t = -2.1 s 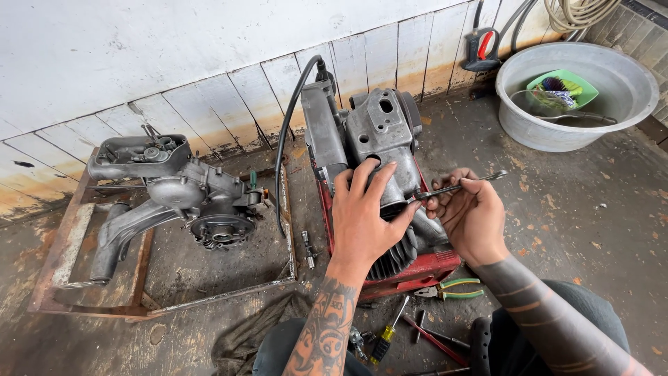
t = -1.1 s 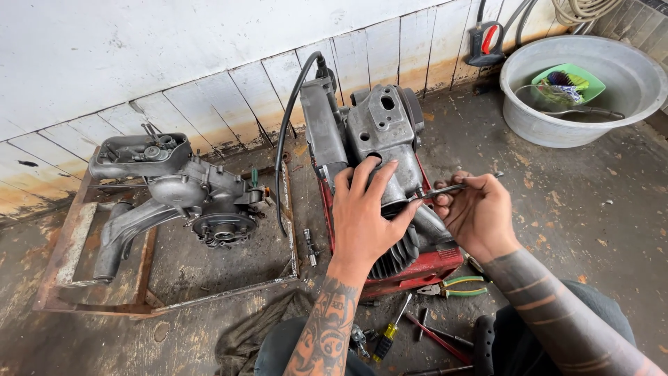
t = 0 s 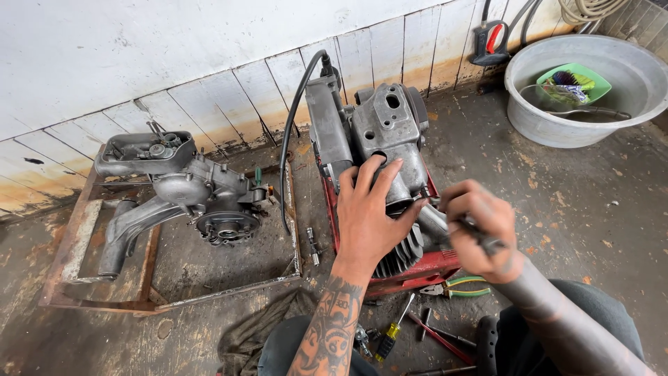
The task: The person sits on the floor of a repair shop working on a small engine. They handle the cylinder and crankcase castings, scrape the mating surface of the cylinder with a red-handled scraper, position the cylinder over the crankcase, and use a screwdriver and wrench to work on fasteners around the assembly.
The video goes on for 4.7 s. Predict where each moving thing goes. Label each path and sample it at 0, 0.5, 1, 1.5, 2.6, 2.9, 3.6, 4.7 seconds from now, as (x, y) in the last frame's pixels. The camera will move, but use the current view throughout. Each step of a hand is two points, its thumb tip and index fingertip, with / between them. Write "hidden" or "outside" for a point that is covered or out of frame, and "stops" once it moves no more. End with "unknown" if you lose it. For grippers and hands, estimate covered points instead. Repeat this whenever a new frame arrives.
steel open-ended wrench: (472, 230) (463, 187) (475, 190) (485, 190) (477, 184) (462, 186) (446, 193) (492, 156)
right hand: (450, 223)/(448, 224) (479, 182)/(470, 180) (463, 194)/(469, 189) (478, 189)/(491, 170) (475, 183)/(477, 178) (474, 181)/(469, 178) (462, 189)/(453, 185) (482, 162)/(479, 144)

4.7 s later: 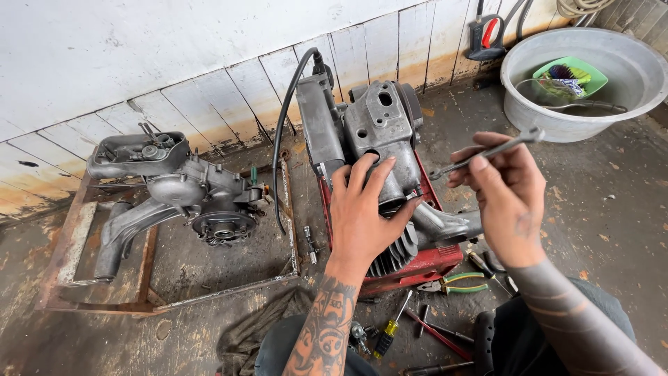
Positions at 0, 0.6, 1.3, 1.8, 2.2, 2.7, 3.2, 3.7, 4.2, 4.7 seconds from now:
steel open-ended wrench: (486, 154) (453, 179) (461, 178) (440, 216) (468, 174) (442, 188) (436, 211) (472, 168) (441, 190) (450, 218)
right hand: (476, 160)/(474, 141) (464, 172)/(453, 166) (464, 179)/(464, 171) (424, 211)/(424, 196) (476, 170)/(468, 160) (451, 184)/(438, 177) (425, 206)/(419, 193) (477, 170)/(464, 156) (453, 190)/(443, 183) (436, 214)/(434, 205)

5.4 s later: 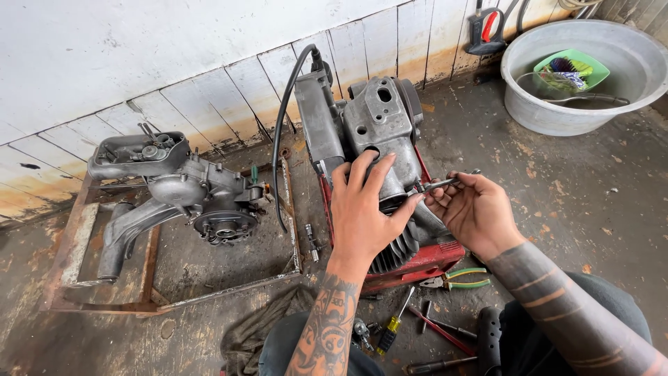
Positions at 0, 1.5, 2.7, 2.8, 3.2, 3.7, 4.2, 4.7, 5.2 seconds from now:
steel open-ended wrench: (449, 182) (449, 181) (478, 177) (482, 168) (454, 180) (435, 220) (476, 173) (455, 180) (443, 188)
right hand: (466, 175)/(455, 175) (463, 176)/(455, 175) (473, 179)/(466, 173) (487, 165)/(480, 163) (466, 174)/(457, 176) (427, 209)/(419, 199) (473, 175)/(470, 167) (468, 174)/(458, 172) (454, 184)/(442, 180)

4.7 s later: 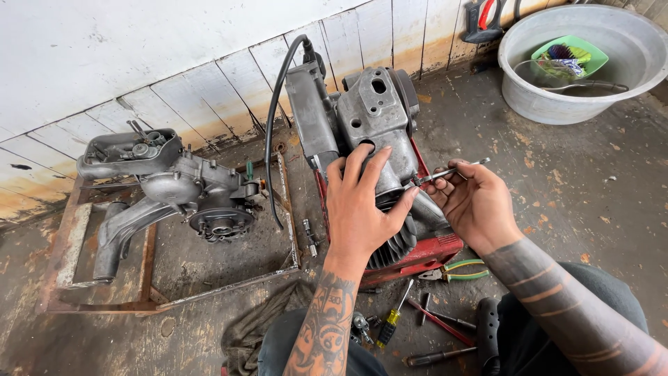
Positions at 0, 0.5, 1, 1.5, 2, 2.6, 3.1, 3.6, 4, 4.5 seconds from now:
steel open-ended wrench: (451, 171) (439, 180) (432, 209) (488, 149) (440, 174) (421, 183) (421, 203) (469, 159) (427, 178) (457, 162)
right hand: (464, 165)/(454, 163) (450, 175)/(438, 172) (423, 202)/(412, 188) (499, 148)/(472, 132) (455, 166)/(429, 162) (434, 170)/(427, 187) (420, 199)/(416, 186) (474, 151)/(457, 154) (443, 170)/(428, 172) (458, 158)/(443, 160)

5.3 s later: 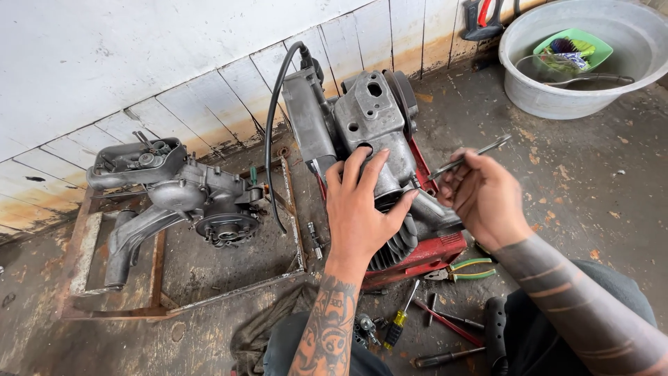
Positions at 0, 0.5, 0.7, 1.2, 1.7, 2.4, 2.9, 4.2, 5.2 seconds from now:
steel open-ended wrench: (469, 158) (439, 177) (445, 171) (406, 217) (477, 152) (423, 184) (458, 164) (427, 181) (450, 163)
left hand: (416, 192)/(389, 151) (417, 192)/(388, 152) (416, 192)/(387, 151) (407, 204)/(387, 154) (415, 194)/(387, 152) (411, 188)/(386, 152) (407, 189)/(386, 152) stops
right hand: (472, 154)/(454, 157) (448, 170)/(432, 169) (451, 167)/(436, 167) (411, 211)/(402, 198) (475, 154)/(458, 153) (440, 179)/(423, 177) (441, 178)/(431, 173) (442, 179)/(428, 177) (443, 169)/(426, 173)

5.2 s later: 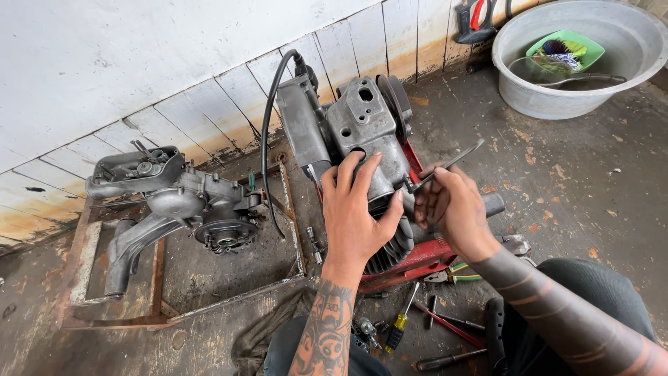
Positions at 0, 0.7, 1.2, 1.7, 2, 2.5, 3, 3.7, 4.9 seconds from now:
steel open-ended wrench: (447, 165) (478, 146) (455, 155) (419, 185) (444, 170) (478, 158) (424, 181) (457, 176) (451, 193)
right hand: (440, 171)/(423, 175) (469, 149)/(453, 149) (453, 145)/(438, 159) (434, 167)/(420, 179) (443, 160)/(429, 175) (450, 159)/(442, 168) (432, 166)/(421, 175) (427, 177)/(420, 177) (423, 189)/(418, 185)

